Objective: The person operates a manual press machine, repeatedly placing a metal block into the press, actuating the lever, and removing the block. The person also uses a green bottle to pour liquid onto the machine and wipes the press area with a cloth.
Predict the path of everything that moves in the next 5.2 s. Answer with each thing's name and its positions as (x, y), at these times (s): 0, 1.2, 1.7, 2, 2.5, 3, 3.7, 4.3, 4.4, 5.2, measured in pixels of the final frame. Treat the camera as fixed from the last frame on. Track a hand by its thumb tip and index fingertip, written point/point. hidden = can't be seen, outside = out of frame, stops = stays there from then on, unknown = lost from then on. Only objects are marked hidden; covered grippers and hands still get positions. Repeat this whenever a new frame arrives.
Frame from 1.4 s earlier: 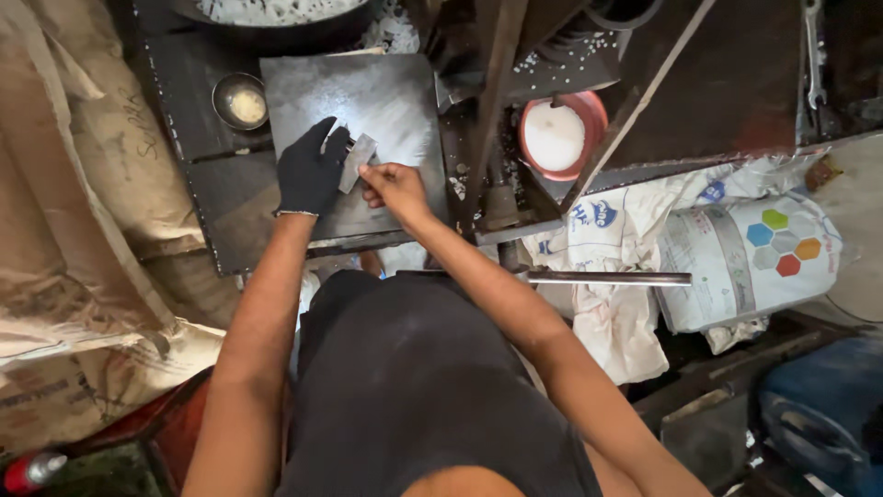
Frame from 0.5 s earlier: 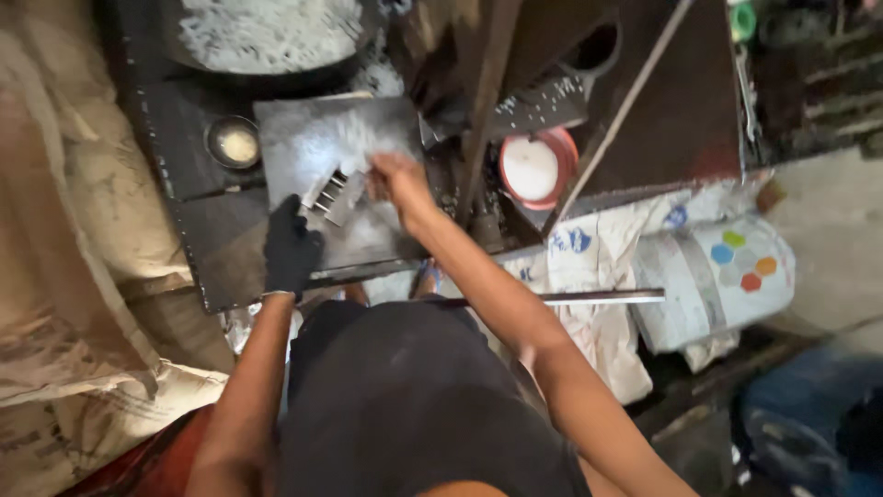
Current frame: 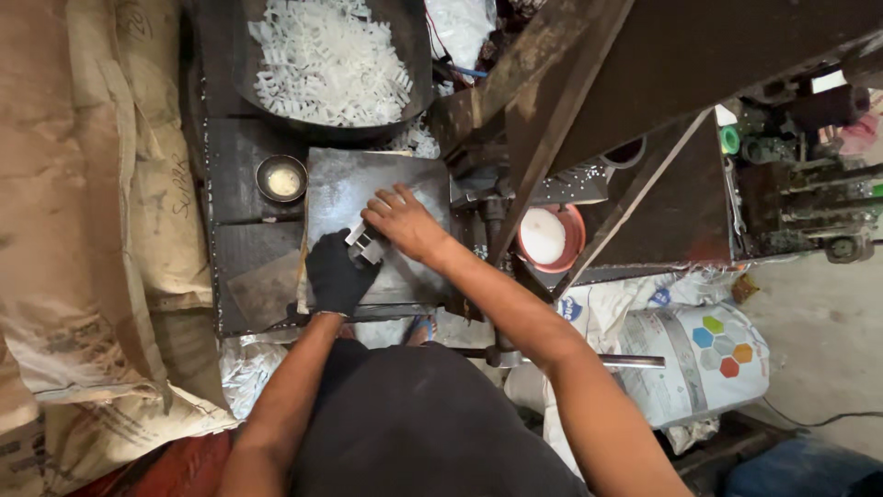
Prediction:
steel mold block with guide pins: (364, 243) (375, 245) (375, 245) (370, 230) (395, 216) (453, 178) (471, 169) (507, 209) stops
small steel mold half: hidden hidden (414, 258) (388, 238) (405, 224) hidden hidden hidden hidden hidden
long steel T-bar handle: (504, 355) (504, 355) (504, 355) (504, 355) (504, 355) (504, 355) (504, 355) (490, 369) (481, 370) (480, 361)
left hand: (380, 259)/(351, 232) (466, 225)/(456, 213) (365, 285)/(354, 269) (369, 251)/(350, 226) (398, 246)/(382, 208) (457, 200)/(434, 167) (477, 193)/(465, 168) (375, 308)/(376, 306) (385, 345)/(392, 332) (398, 384)/(382, 381)
right hand: (384, 227)/(369, 216) (518, 276)/(521, 274) (407, 266)/(433, 234) (380, 250)/(398, 228) (511, 272)/(513, 267) (507, 261)/(511, 258) (509, 254)/(511, 255) (530, 344)/(530, 340) (502, 341)/(498, 343) (632, 324)/(604, 325)

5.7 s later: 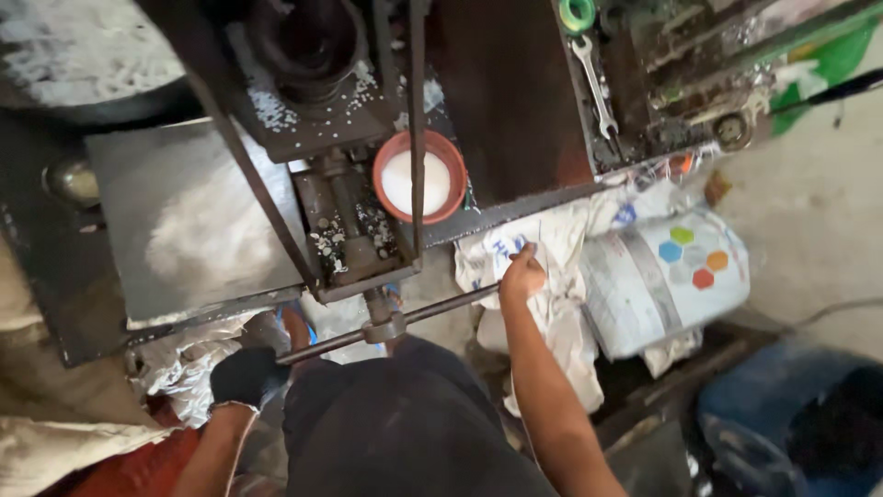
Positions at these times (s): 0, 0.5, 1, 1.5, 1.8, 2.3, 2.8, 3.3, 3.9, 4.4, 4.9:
long steel T-bar handle: (386, 327) (379, 323) (379, 323) (379, 323) (379, 323) (379, 323) (379, 323) (379, 323) (383, 321) (376, 315) (349, 321)
black-handled control lever: (848, 88) (848, 88) (843, 27) (827, 45) (826, 45) (827, 42) (840, 54) (853, 133) hidden hidden hidden
left hand: (288, 360)/(272, 366) (310, 350)/(278, 314) (308, 221)/(316, 223) (311, 223)/(323, 228) (315, 221)/(322, 226) (313, 218)/(321, 219) (310, 226)/(319, 228) (308, 256)/(299, 243) (273, 370)/(263, 365) (280, 342)/(271, 342) (280, 323)/(290, 316)
right hand: (529, 243)/(513, 257) (670, 206)/(689, 191) outside outside outside outside (812, 13)/(831, 19) outside/(879, 139) (530, 253)/(511, 262) (539, 258)/(522, 276) (189, 399)/(188, 385)

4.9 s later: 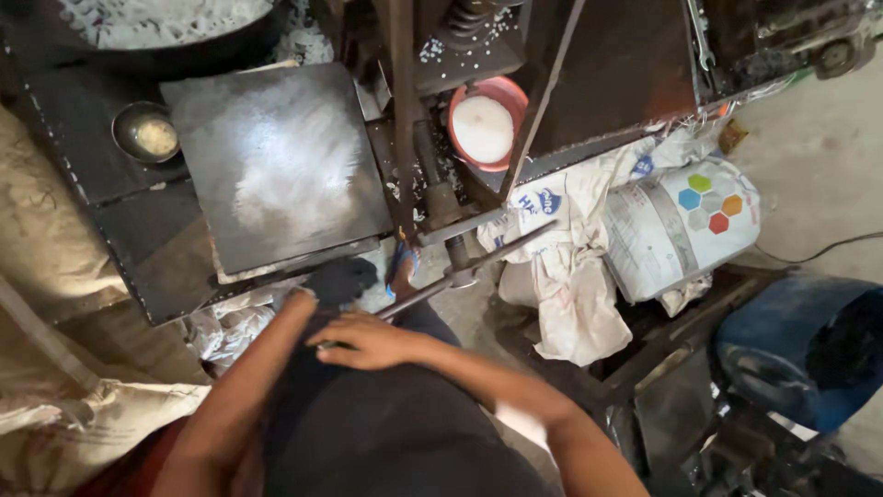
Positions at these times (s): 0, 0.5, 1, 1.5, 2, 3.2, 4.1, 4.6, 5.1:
steel mold block with guide pins: (371, 101) (363, 101) (354, 102) (344, 102) (279, 181) (273, 188) (274, 193) (292, 182) (332, 198)
small steel mold half: hidden hidden hidden (365, 96) (298, 191) (353, 134) hidden hidden hidden
left hand: (371, 284)/(375, 277) (334, 252)/(336, 233) (378, 119)/(361, 88) (345, 115)/(321, 85) (268, 212)/(230, 196) (360, 134)/(350, 119) (301, 226)/(254, 158) (279, 160)/(291, 142) (345, 223)/(330, 160)
right hand: (327, 359)/(317, 347) (352, 293)/(349, 289) (439, 100)/(432, 96) (452, 102)/(453, 94) (333, 229)/(335, 199) (447, 180)/(450, 176) (441, 177)/(446, 174) (443, 185)/(447, 178) (445, 185)/(448, 179)

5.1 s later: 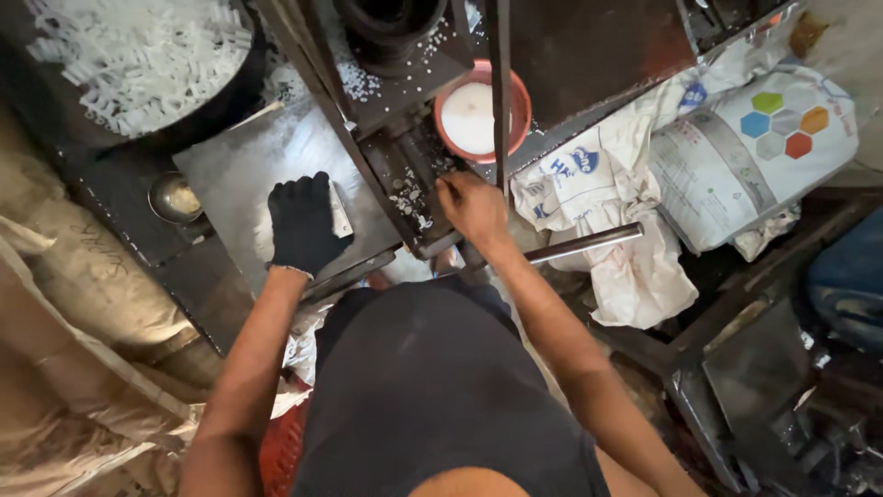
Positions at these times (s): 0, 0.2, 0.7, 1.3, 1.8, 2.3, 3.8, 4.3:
steel mold block with guide pins: (333, 211) (333, 208) (274, 210) (278, 204) (273, 207) stops
white molded plastic piece: hidden hidden hidden (301, 207) (332, 205) hidden hidden hidden
left hand: (349, 234)/(324, 175) (344, 230)/(324, 176) (267, 201)/(243, 172) (237, 183)/(249, 183) (230, 229)/(231, 218) (307, 241)/(231, 215) (352, 170)/(337, 160) (269, 255)/(252, 243)
right hand: (441, 182)/(444, 176) (439, 182)/(443, 177) (372, 234)/(372, 228) (315, 212)/(314, 216) (352, 218)/(348, 221) (254, 163)/(217, 130) (435, 193)/(437, 189) (313, 225)/(335, 181)

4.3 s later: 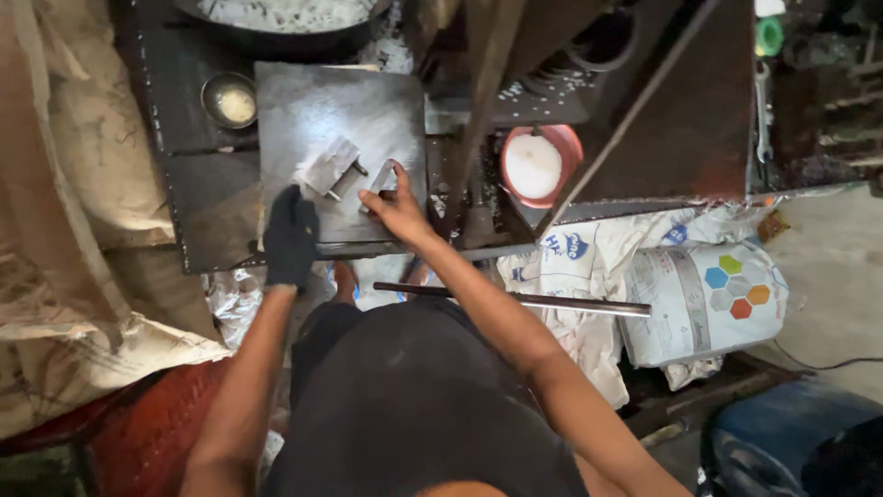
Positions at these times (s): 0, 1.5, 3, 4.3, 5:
steel mold block with guide pins: (333, 168) (442, 82) hidden (457, 103) (457, 103)
long steel T-bar handle: (504, 298) (504, 298) (482, 298) (483, 286) (483, 286)
left hand: (313, 204)/(299, 187) (441, 106)/(428, 77) (381, 320)/(372, 317) (512, 183)/(509, 189) (483, 184)/(487, 189)
right hand: (362, 194)/(395, 162) (489, 179)/(492, 188) (645, 300)/(615, 280) outside outside

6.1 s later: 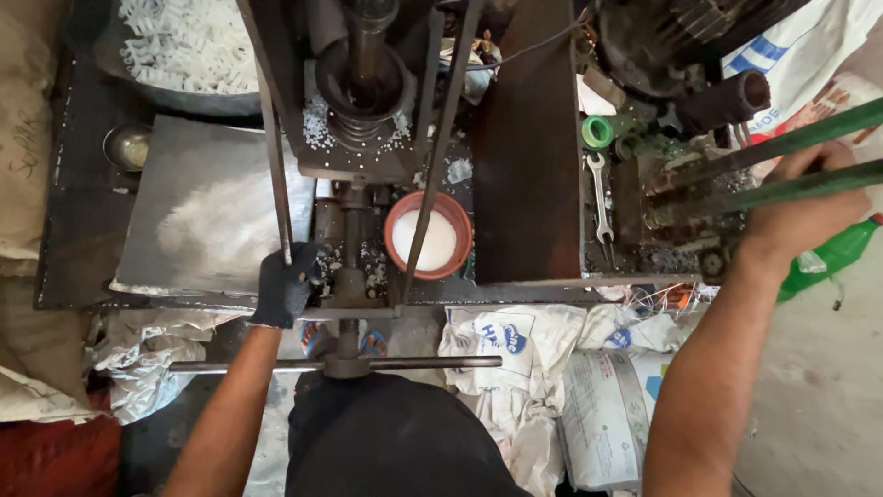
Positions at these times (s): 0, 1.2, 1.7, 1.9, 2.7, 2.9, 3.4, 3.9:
black-handled control lever: (807, 214) (805, 299) (804, 291) (808, 295) (806, 263) (805, 255) stops
handful of white plastic pellets: hidden hidden hidden hidden hidden (426, 228) (497, 204) (421, 80)
right hand: (816, 157)/(804, 160) (825, 269)/(805, 294) (826, 264)/(804, 277) (843, 259)/(835, 257) (413, 233)/(413, 228) (422, 216)/(421, 229) (506, 171)/(502, 194) (484, 17)/(451, 37)

